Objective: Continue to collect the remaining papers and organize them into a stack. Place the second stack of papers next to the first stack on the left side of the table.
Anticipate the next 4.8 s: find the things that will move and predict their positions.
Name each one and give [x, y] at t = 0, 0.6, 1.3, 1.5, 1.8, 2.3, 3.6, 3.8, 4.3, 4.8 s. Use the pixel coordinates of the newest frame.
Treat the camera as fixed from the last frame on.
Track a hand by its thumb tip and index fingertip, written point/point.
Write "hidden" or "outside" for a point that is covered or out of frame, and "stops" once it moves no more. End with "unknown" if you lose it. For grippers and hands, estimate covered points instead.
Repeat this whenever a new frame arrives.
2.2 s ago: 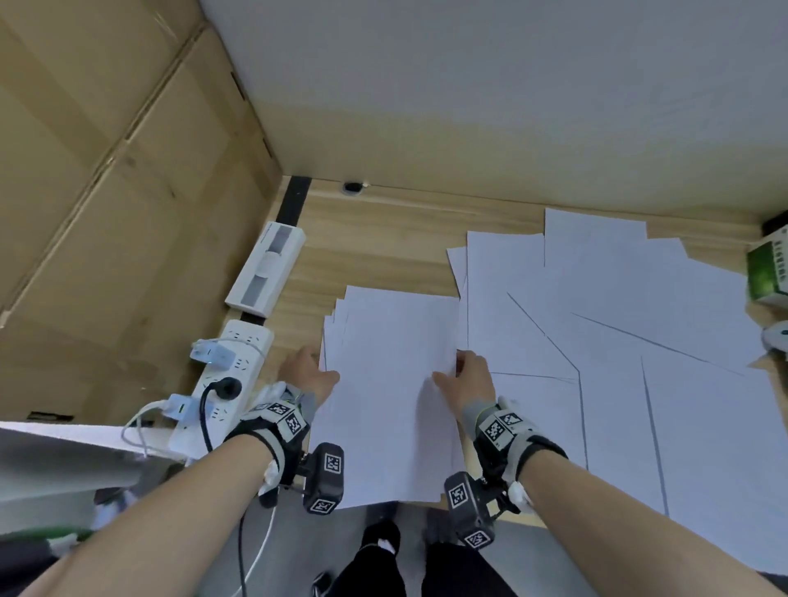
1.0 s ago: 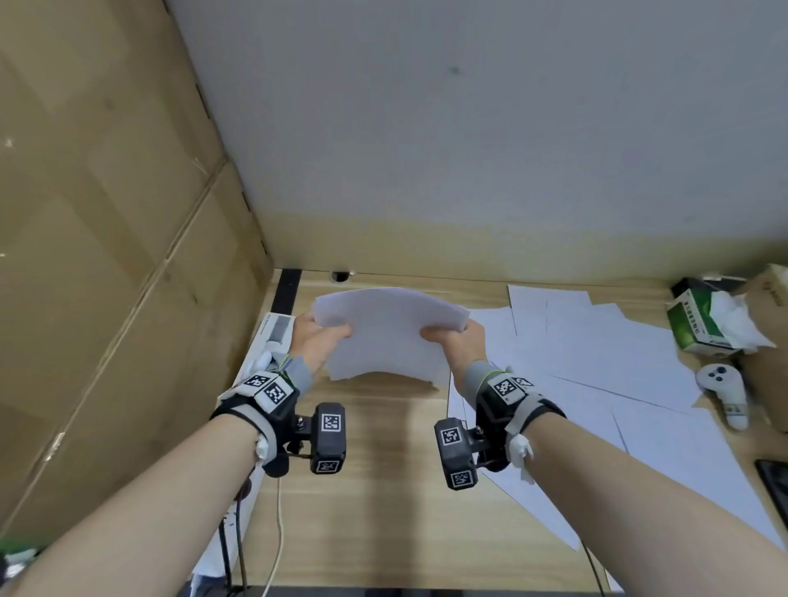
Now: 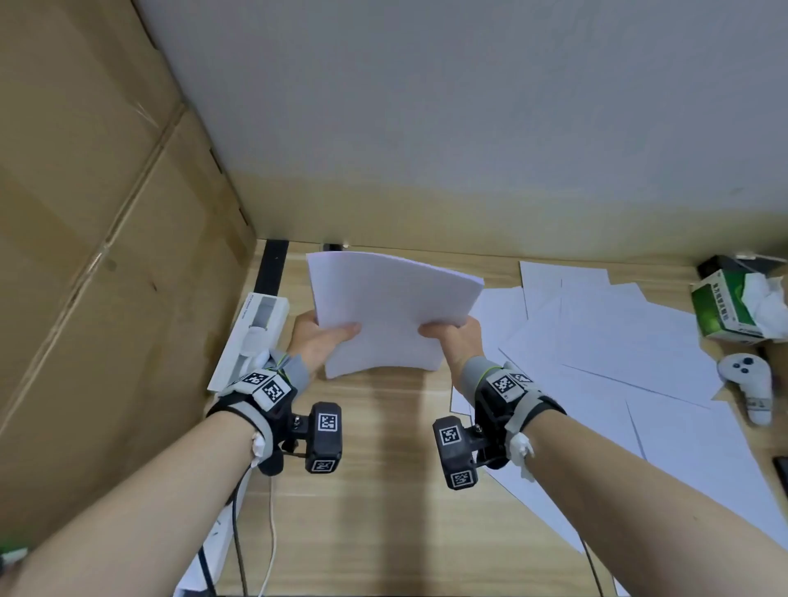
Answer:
stack of white paper: [389, 313] [372, 313] stops
stack of white paper: hidden hidden hidden hidden hidden hidden [542, 381] [537, 374] [466, 365] [471, 375]
left hand: [359, 327]/[349, 314] [345, 309]/[339, 303] [338, 307]/[332, 295] [365, 317]/[363, 304] [453, 358]/[457, 353] [548, 344]/[549, 342] [495, 327]/[494, 325] [508, 342]/[498, 346] [420, 370]/[427, 368] [441, 362]/[440, 361]
right hand: [420, 333]/[425, 320] [407, 312]/[400, 301] [430, 308]/[435, 298] [457, 328]/[455, 315] [537, 392]/[532, 381] [622, 375]/[622, 370] [582, 374]/[615, 376] [573, 366]/[610, 371] [541, 388]/[557, 369] [570, 369]/[574, 383]

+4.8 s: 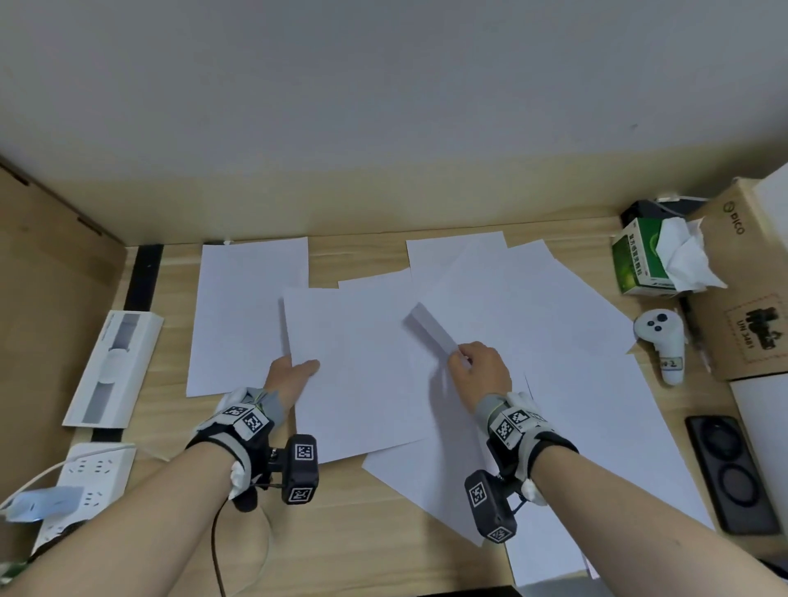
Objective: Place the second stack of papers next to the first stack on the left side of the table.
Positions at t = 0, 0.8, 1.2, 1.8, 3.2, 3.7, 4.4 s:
stack of white paper: [353, 373] [358, 410] [346, 386] [361, 366] [373, 375] [365, 345] [334, 364]
left hand: [317, 364]/[319, 362] [310, 380]/[313, 381] [304, 375]/[320, 377] [323, 387]/[330, 377] [353, 315]/[363, 341] [318, 342]/[307, 309] [279, 368]/[293, 343]
right hand: [457, 354]/[456, 371] [419, 381]/[401, 380] [427, 396]/[427, 410] [423, 406]/[410, 413] [400, 371]/[396, 371] [454, 351]/[450, 350] [505, 318]/[499, 330]

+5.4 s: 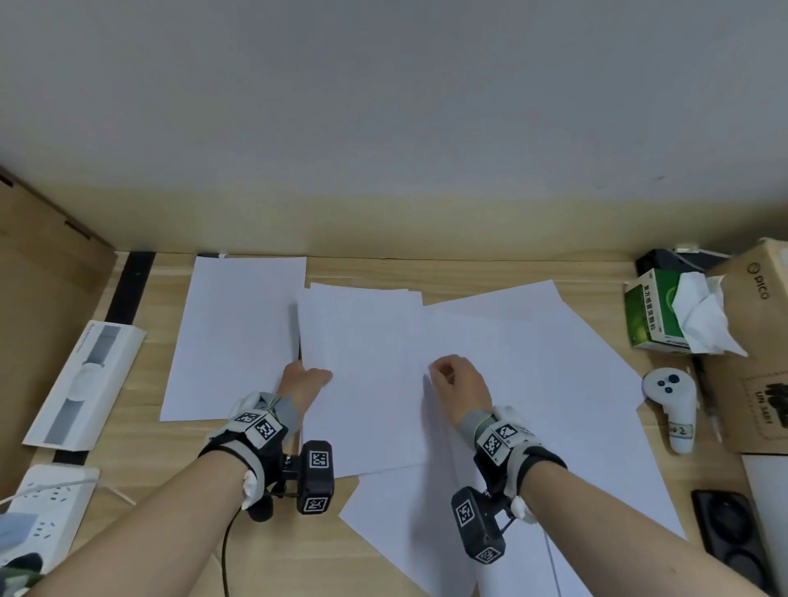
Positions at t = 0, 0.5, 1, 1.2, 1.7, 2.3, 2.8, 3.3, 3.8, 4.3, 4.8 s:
stack of white paper: [363, 379] [366, 358] [358, 360] [363, 364] [397, 396] [455, 413] [452, 423] [397, 412] [376, 444] [361, 515] [350, 509]
white paper sheet: hidden [479, 358] [473, 321] [508, 292] [580, 321] [618, 384] [462, 409] hidden hidden hidden hidden
left hand: [332, 374]/[316, 372] [332, 339]/[323, 335] [313, 347]/[309, 334] [313, 353]/[314, 343] [353, 393]/[351, 372] [425, 402]/[427, 383] [407, 398]/[416, 405] [375, 413]/[358, 405] [341, 438]/[325, 424] [325, 511]/[310, 473] [333, 505]/[312, 445]
right hand: [437, 371]/[433, 371] [466, 341]/[478, 323] [540, 317]/[537, 321] [577, 317]/[569, 318] [655, 360]/[649, 356] [703, 446]/[695, 438] [527, 433]/[523, 425] [453, 433]/[456, 443] [470, 523]/[491, 506] [471, 539]/[488, 524] [419, 501]/[416, 492]

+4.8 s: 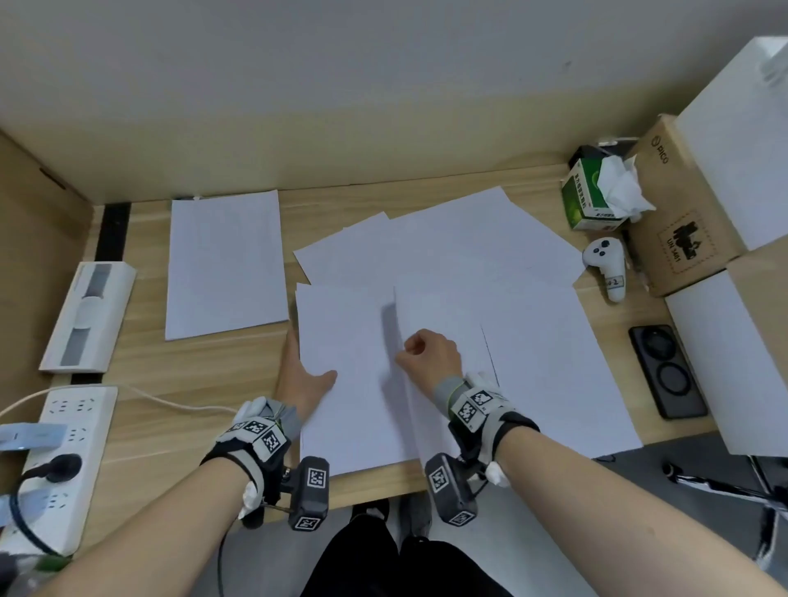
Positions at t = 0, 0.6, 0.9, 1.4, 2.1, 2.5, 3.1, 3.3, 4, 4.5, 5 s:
stack of white paper: [351, 375] [379, 362] [394, 363] [407, 375] [397, 371] [401, 384] [394, 305] [371, 238] [350, 260] [313, 252] [230, 260]
left hand: [336, 371]/[310, 331] [354, 350]/[349, 344] [371, 354]/[363, 347] [371, 378]/[367, 366] [372, 367]/[370, 358] [381, 361]/[370, 353] [345, 316]/[351, 291] [322, 271]/[324, 251] [312, 269]/[312, 254] [268, 265]/[269, 254] [177, 278]/[185, 262]
right hand: [408, 357]/[404, 352] [442, 341]/[456, 322] [447, 346]/[449, 331] [502, 368]/[505, 379] [459, 362]/[462, 367] [407, 349]/[402, 353] [428, 318]/[436, 310] [416, 273]/[417, 258] [384, 257]/[384, 243] [353, 256]/[351, 250] [274, 253]/[273, 251]

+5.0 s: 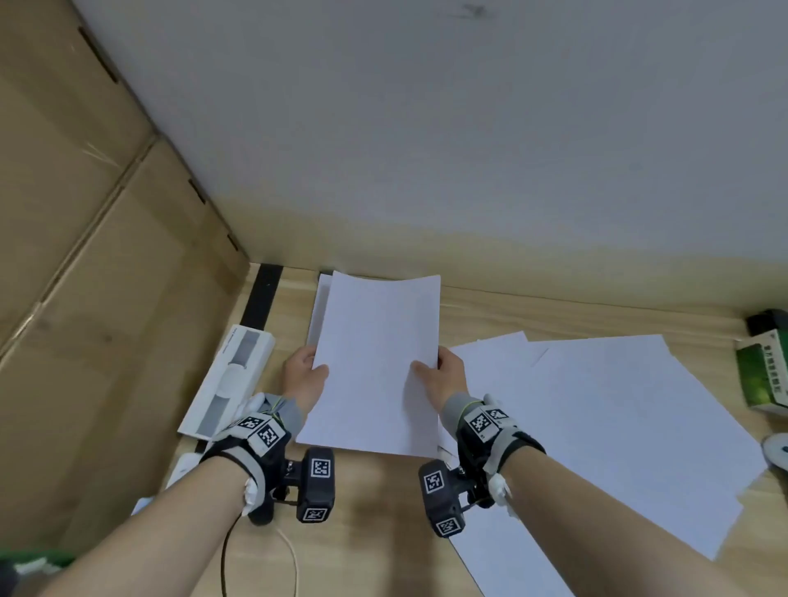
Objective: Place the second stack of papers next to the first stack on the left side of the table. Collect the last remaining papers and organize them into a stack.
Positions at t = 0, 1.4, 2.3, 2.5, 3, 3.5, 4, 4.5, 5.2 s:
stack of white paper: [376, 364] [356, 348] stops
small stack of white paper: hidden hidden [537, 424] [510, 447] [390, 530] [400, 523] [419, 499] [441, 465] [471, 483]
white paper sheet: hidden hidden hidden hidden [515, 520] [515, 531] [518, 483] [584, 430] hidden
left hand: [323, 373]/[329, 353] [408, 414]/[422, 405] [507, 461]/[516, 459] [459, 457]/[460, 448] [329, 529]/[334, 550] [345, 537]/[344, 540] [364, 509]/[348, 504] [387, 475]/[375, 471] [441, 450]/[445, 464]
right hand: [420, 367]/[416, 363] [534, 422]/[531, 413] [608, 499]/[590, 488] [603, 483]/[590, 477] [510, 503]/[488, 458] [516, 468]/[506, 468] [561, 445]/[557, 453] [664, 435]/[647, 441] [524, 444]/[517, 450]

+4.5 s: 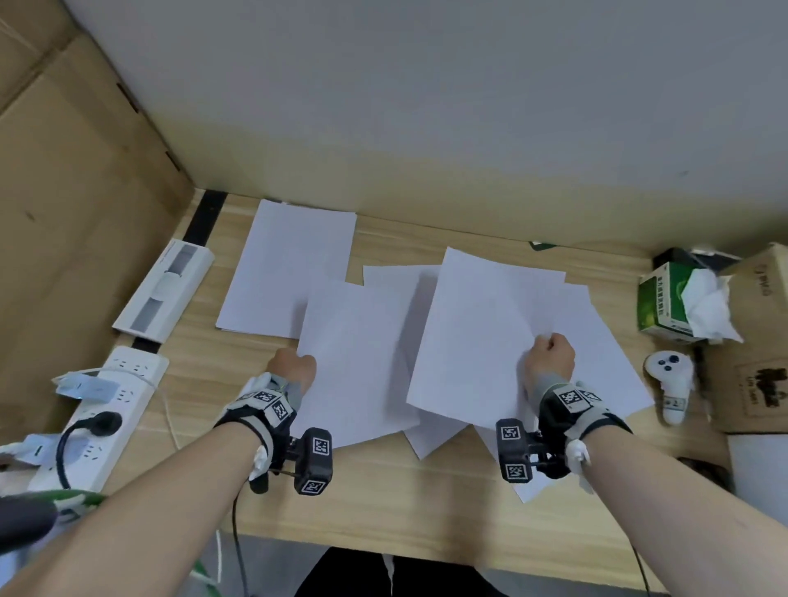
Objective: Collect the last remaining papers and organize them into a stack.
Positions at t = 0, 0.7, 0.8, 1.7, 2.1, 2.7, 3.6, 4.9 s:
small stack of white paper: [352, 362] [379, 379] [377, 377] [317, 324] [328, 343] [376, 369] [366, 337] [366, 405]
white paper sheet: hidden hidden hidden [407, 374] [434, 356] [395, 374] hidden hidden
white paper sheet: hidden hidden hidden hidden hidden hidden [431, 334] [437, 360]
left hand: [300, 365]/[293, 365] [350, 347]/[355, 360] [352, 366]/[350, 365] [275, 311]/[278, 310] [280, 325]/[283, 314] [344, 351]/[349, 351] [316, 322]/[319, 325] [363, 353]/[359, 359]
right hand: [546, 338]/[535, 346] [433, 352]/[426, 356] [428, 350]/[422, 354] [417, 325]/[409, 323] [491, 325]/[484, 330] [461, 360]/[462, 367] [442, 340]/[457, 345] [482, 371]/[482, 386]

